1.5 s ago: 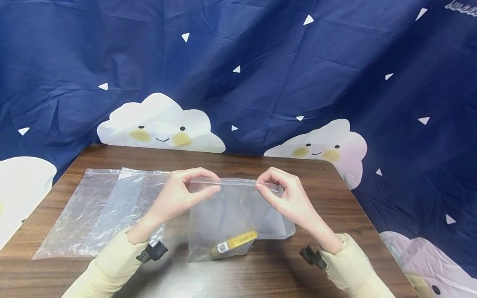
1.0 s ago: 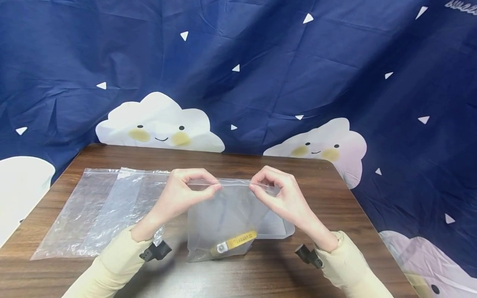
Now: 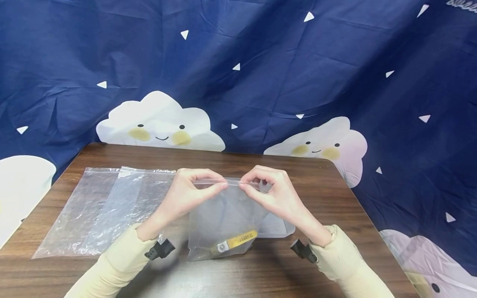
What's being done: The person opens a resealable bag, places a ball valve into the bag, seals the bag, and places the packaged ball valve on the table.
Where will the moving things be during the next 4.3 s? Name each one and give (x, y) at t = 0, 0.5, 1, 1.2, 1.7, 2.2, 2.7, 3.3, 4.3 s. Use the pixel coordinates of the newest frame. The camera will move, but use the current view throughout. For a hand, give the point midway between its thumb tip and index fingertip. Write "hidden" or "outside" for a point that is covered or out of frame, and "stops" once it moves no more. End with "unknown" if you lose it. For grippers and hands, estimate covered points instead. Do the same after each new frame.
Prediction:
left hand: (232, 185) (235, 188) (220, 187) (218, 187) (214, 183) (209, 182) (208, 180) (203, 178) (200, 175)
right hand: (246, 186) (244, 189) (259, 188) (260, 189) (271, 192) (276, 190) (258, 221) (249, 234) (254, 249)

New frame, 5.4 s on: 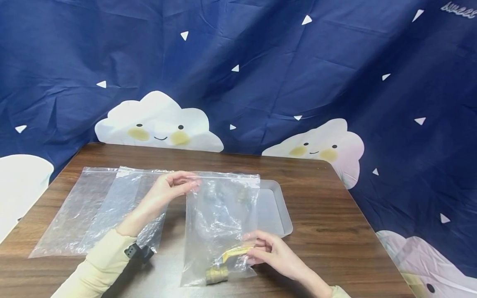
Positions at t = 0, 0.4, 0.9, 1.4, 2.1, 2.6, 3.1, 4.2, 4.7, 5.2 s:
clear zip bag containing yellow-handled brass ball valve: (221, 228) (232, 229) (242, 227) (251, 226) (271, 223) (282, 221) (292, 220) (309, 217) (318, 215) (317, 212)
left hand: (203, 180) (212, 189) (218, 214) (211, 219) (171, 206) (141, 197) (112, 200) (107, 208) stops
right hand: (251, 245) (262, 242) (272, 241) (280, 242) (298, 240) (309, 238) (318, 239) (343, 227) (350, 223) unknown

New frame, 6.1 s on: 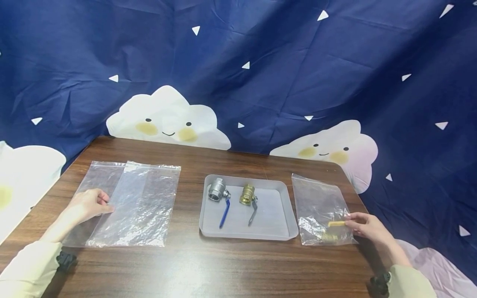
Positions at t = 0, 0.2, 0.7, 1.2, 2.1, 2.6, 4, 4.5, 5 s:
left hand: (115, 205) (116, 205) (117, 205) (119, 202) (127, 186) (129, 178) (132, 175) (132, 169) (129, 162)
right hand: (351, 221) (354, 220) (353, 214) (315, 209) (224, 228) (178, 240) (174, 228) (173, 218) (172, 216)

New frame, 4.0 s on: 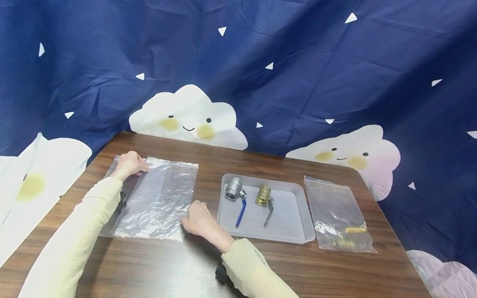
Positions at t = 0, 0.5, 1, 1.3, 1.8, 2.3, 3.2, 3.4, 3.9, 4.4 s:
empty clear zip bag: (160, 198) (158, 196) (155, 195) (157, 195) (175, 200) (204, 209) (236, 233) stops
left hand: (153, 170) (152, 164) (151, 158) (152, 157) (164, 155) (185, 163) (215, 184) (217, 187) (220, 188) (223, 186)
right hand: (192, 224) (191, 214) (191, 212) (192, 213) (210, 218) (240, 231) (272, 253) (277, 251) (288, 225) (284, 203)

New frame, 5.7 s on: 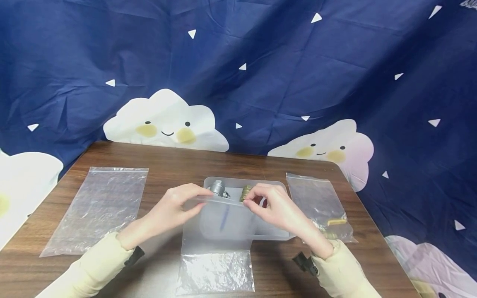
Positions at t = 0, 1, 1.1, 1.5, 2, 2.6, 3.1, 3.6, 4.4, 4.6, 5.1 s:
empty clear zip bag: (217, 243) (213, 245) (212, 245) (210, 246) (209, 245) (212, 247) (213, 248) (217, 248) (222, 248) stops
left hand: (214, 200) (236, 204) (235, 205) (236, 207) (236, 208) (230, 203) (234, 208) (229, 204) stops
right hand: (251, 202) (243, 205) (243, 206) (242, 207) (243, 205) (245, 203) (240, 203) stops

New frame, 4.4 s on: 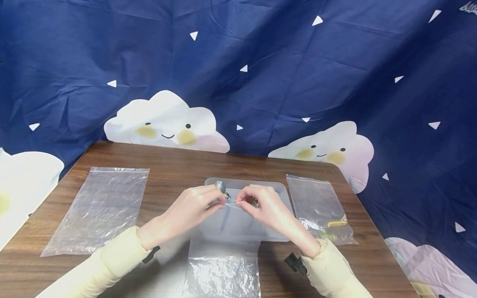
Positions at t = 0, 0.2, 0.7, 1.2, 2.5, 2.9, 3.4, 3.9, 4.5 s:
left hand: (230, 205) (229, 207) (229, 208) (227, 205) (217, 213) (218, 208) stops
right hand: (243, 203) (239, 205) (240, 203) (236, 205) (246, 214) (246, 213) (246, 213) (246, 213) (247, 203)

